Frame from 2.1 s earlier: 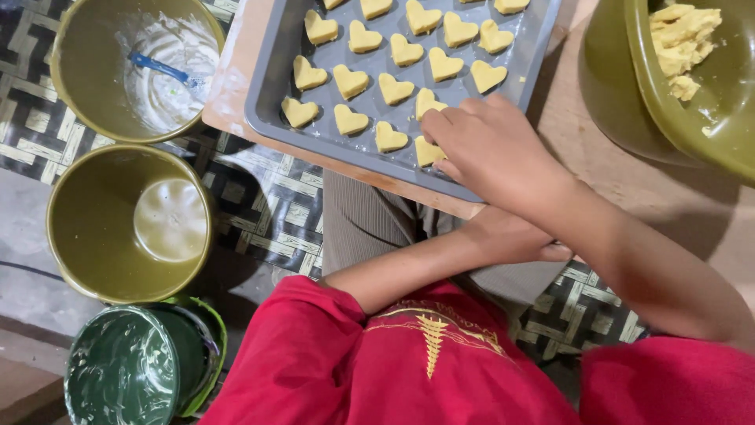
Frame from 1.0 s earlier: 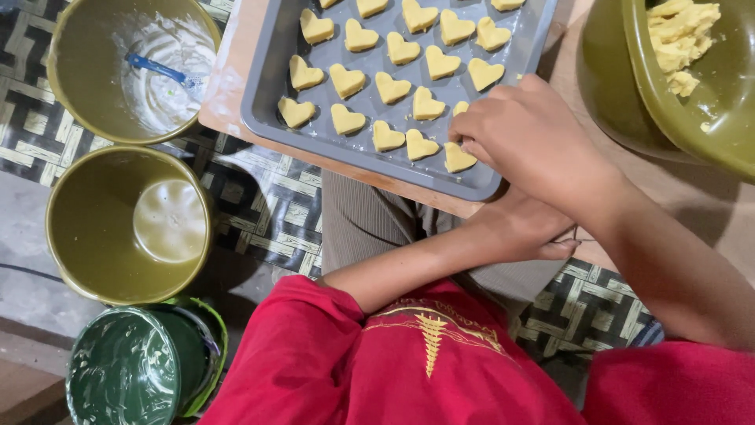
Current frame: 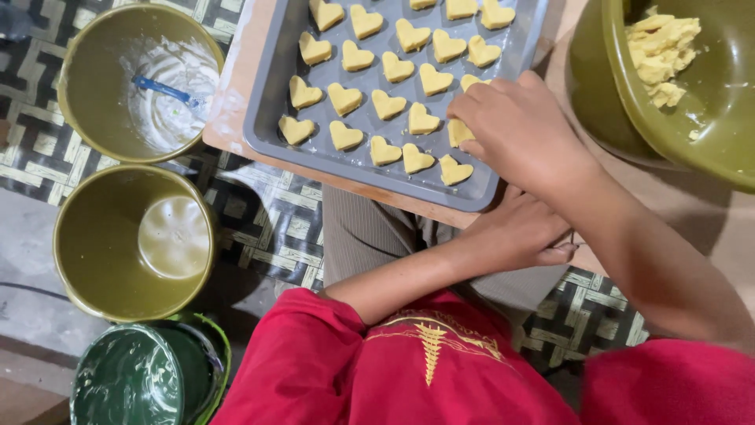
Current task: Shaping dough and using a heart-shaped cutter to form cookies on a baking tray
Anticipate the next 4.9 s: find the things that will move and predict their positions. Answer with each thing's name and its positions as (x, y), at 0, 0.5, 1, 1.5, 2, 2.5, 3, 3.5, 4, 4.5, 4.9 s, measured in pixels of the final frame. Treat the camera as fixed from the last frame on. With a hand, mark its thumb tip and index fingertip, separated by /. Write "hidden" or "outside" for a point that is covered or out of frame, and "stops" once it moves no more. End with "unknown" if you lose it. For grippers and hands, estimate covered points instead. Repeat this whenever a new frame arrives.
small lump of yellow dough: hidden hidden (683, 20) (658, 32) (672, 30) outside (655, 8) (680, 0) (679, 17) (672, 7) (662, 10)
left hand: (565, 247)/(568, 225) (567, 209)/(590, 174) (598, 215)/(613, 174) (641, 219)/(696, 179) (647, 211)/(691, 181) (621, 220)/(669, 194) stops
right hand: (465, 149)/(456, 114) (658, 33)/outside (668, 40)/(691, 28) (661, 47)/(669, 28) (667, 50)/(674, 35) (664, 22)/outside (653, 24)/(656, 7) (684, 9)/(683, 2) (667, 2)/(678, 4) (665, 19)/(657, 20) (640, 31)/(641, 13)

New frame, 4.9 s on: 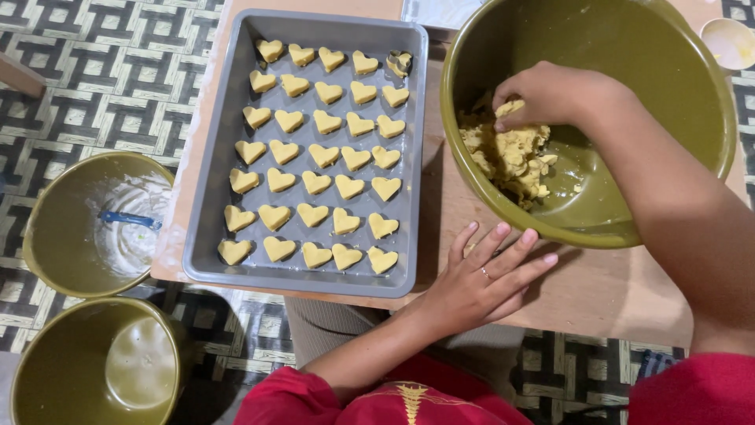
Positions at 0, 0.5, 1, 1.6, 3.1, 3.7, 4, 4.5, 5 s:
small lump of yellow dough: (510, 110) (512, 105) (516, 101) (524, 101) (525, 79) (521, 77) (513, 71) (523, 79) (518, 58)
right hand: (498, 128)/(498, 112) (510, 112)/(511, 114) (509, 106)/(507, 118) (516, 122)/(515, 115) (503, 97)/(500, 92) (505, 97)/(501, 95) (511, 69)/(499, 65) (513, 102)/(500, 80) (505, 63)/(506, 62)

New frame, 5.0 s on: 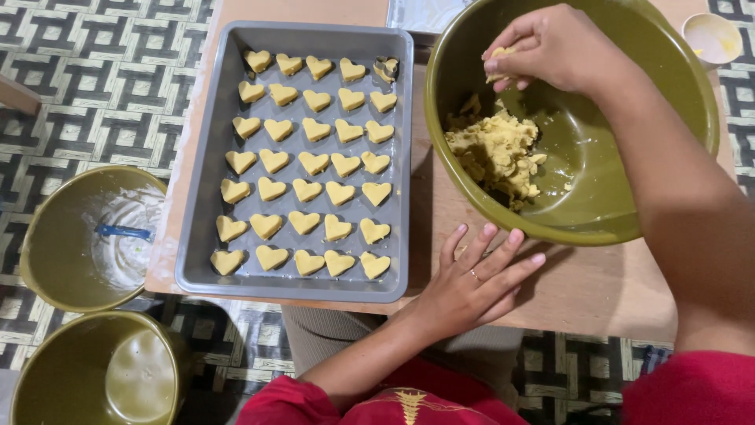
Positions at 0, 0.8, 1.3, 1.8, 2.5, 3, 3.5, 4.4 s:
small lump of yellow dough: (499, 60) (517, 58) (526, 36) (544, 36) (551, 8) (564, 5) (540, 23) (492, 88)
right hand: (486, 65)/(488, 64) (496, 19)/(507, 54) (521, 5)/(502, 42) outside/(529, 25) outside/(530, 12) outside/(547, 0) outside/(508, 25) (484, 97)/(491, 84)

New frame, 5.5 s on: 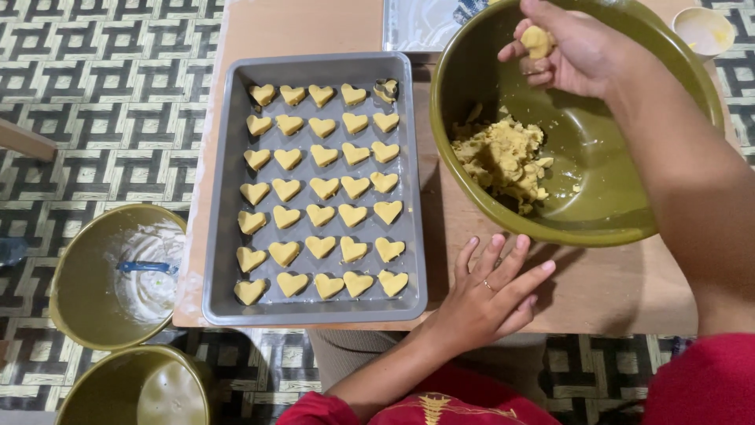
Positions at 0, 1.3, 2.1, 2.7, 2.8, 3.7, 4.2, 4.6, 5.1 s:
small lump of yellow dough: (536, 41) (533, 29) (533, 27) (504, 40) (525, 21) (519, 9) (518, 19) (520, 17) (523, 14)
right hand: (522, 6)/(514, 36) (527, 13)/(518, 34) (518, 6)/(511, 19) (498, 25)/(479, 24) (515, 4)/(498, 23) (507, 14)/(499, 14) (514, 3)/(498, 29) (507, 9)/(500, 33) outside/(481, 31)

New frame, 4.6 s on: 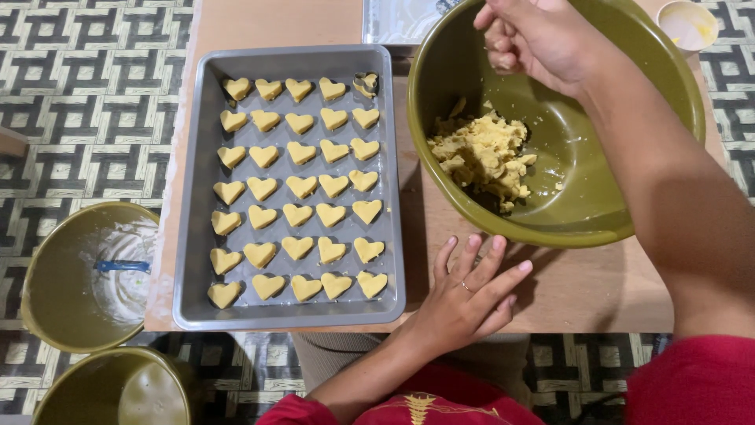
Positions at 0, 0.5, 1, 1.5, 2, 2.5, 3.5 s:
small lump of yellow dough: (502, 10) (505, 7) (499, 7) (487, 32) (486, 35) (478, 32) (484, 29)
right hand: (489, 2)/(482, 27) outside/(463, 24) outside/(464, 29) (480, 6)/(464, 34) (482, 6)/(463, 41) (483, 7)/(460, 37) (462, 46)/(460, 47)

